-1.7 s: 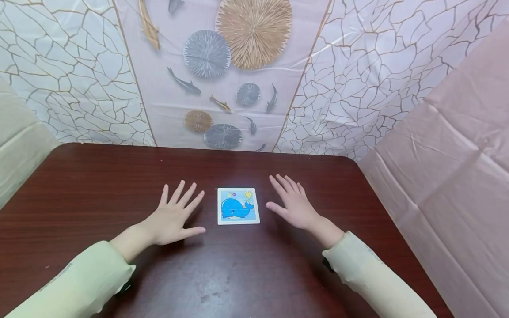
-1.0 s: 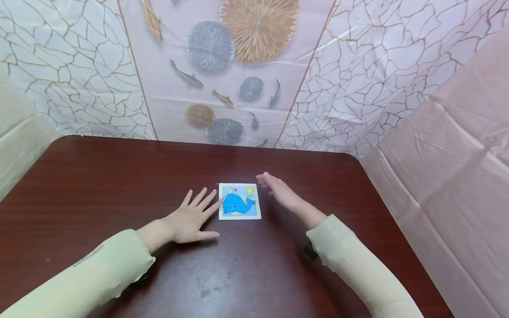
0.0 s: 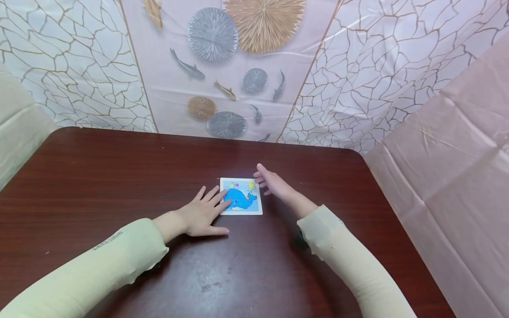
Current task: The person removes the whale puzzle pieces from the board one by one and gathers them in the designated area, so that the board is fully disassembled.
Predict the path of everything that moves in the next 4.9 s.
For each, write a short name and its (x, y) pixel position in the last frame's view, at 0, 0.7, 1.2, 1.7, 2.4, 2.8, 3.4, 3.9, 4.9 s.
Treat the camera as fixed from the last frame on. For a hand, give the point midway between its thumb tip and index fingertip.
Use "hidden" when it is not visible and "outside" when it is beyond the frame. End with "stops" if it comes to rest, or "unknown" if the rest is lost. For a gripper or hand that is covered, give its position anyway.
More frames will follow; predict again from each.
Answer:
right hand: (260, 170) (258, 171) (258, 172) (259, 175) (258, 175) (256, 174) (258, 177) (257, 181) (257, 176)

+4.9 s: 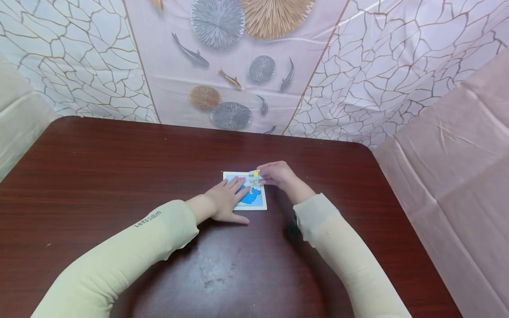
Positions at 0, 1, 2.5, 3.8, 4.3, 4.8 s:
puzzle piece with yellow sun: (255, 175) (285, 175) (310, 185) hidden (309, 186) (309, 186)
right hand: (263, 171) (293, 170) (316, 180) (269, 168) (259, 172) (255, 173)

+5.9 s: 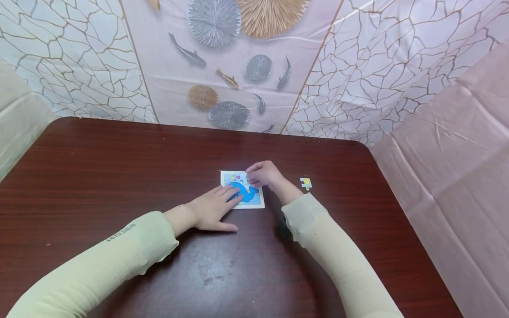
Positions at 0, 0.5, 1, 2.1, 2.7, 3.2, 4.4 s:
pale puzzle piece with pink spot: (241, 178) (244, 177) (256, 173) (289, 175) (292, 179) stops
right hand: (251, 175) (254, 173) (266, 170) (298, 172) (300, 176) (301, 172) (256, 169)

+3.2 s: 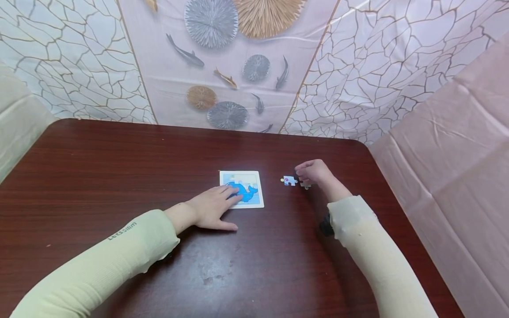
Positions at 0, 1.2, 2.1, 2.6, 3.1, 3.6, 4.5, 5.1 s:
pale blue corner puzzle piece: (227, 178) (227, 178) (227, 178) (227, 178) (227, 178) (229, 177) (231, 175) (240, 174)
left hand: (246, 211) (235, 211) unknown
right hand: (300, 171) (255, 169) (240, 169) (239, 169) (242, 166) (240, 169) (241, 170) (249, 170)

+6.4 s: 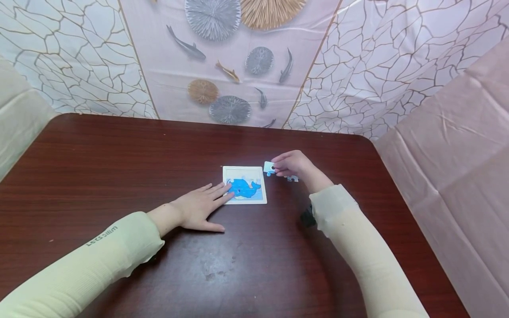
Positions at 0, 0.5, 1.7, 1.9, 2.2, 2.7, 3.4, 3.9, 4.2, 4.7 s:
right hand: (278, 163) (284, 168) (275, 167) (269, 169) (264, 171) (261, 174) stops

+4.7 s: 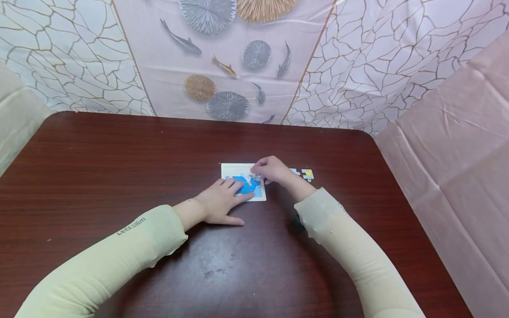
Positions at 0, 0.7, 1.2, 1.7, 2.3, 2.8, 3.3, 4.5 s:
puzzle piece with blue whale tail: (255, 182) (255, 182) (260, 179) (269, 178) (284, 177) (297, 180) (308, 182) (312, 189)
right hand: (256, 171) (259, 175) (266, 172) (274, 172) (289, 172) (302, 174) (314, 176) (316, 179)

